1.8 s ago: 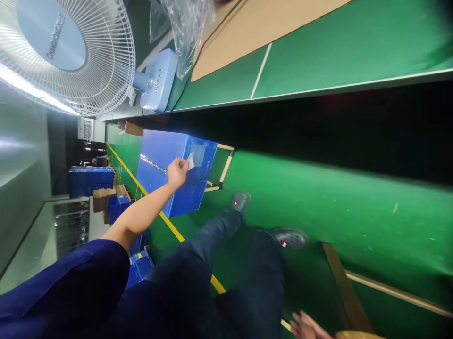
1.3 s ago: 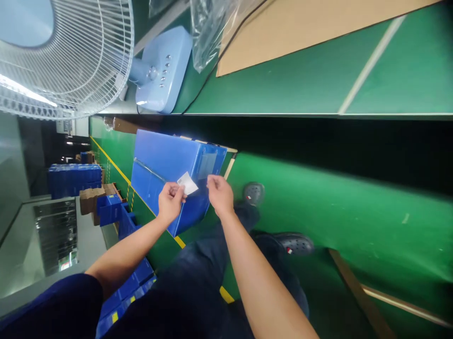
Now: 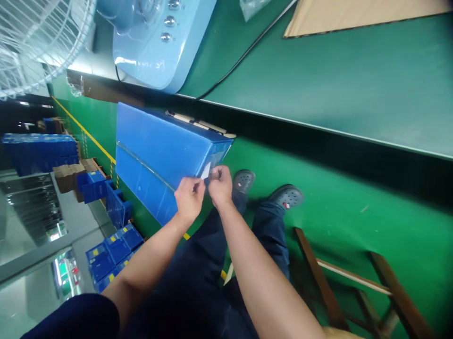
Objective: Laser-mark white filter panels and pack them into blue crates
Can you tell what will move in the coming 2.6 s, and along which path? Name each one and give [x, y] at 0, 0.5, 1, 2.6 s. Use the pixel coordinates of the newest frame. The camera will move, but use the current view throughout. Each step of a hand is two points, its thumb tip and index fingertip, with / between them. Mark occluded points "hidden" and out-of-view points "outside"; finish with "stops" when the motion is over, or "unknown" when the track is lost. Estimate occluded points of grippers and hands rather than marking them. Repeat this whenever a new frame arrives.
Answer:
small white paper label: [205, 171] [209, 167] [214, 163] [217, 165]
left hand: [201, 181]/[202, 183] [207, 173]/[207, 173] [215, 174]/[209, 162] [204, 184]/[209, 178]
right hand: [215, 170]/[213, 174] [229, 187]/[228, 191] [283, 230]/[280, 231] [280, 236]/[278, 236]

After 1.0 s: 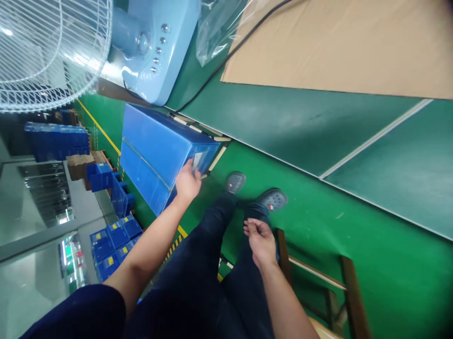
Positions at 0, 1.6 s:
left hand: [197, 169]/[194, 159] [189, 177]/[193, 173]

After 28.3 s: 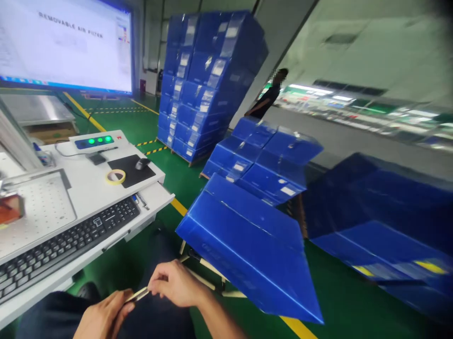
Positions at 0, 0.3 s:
slim cream utility knife: [137, 296] [131, 261]
left hand: [130, 306]/[136, 297] [132, 272]/[131, 265]
right hand: [149, 286]/[150, 290] [190, 245]/[183, 249]

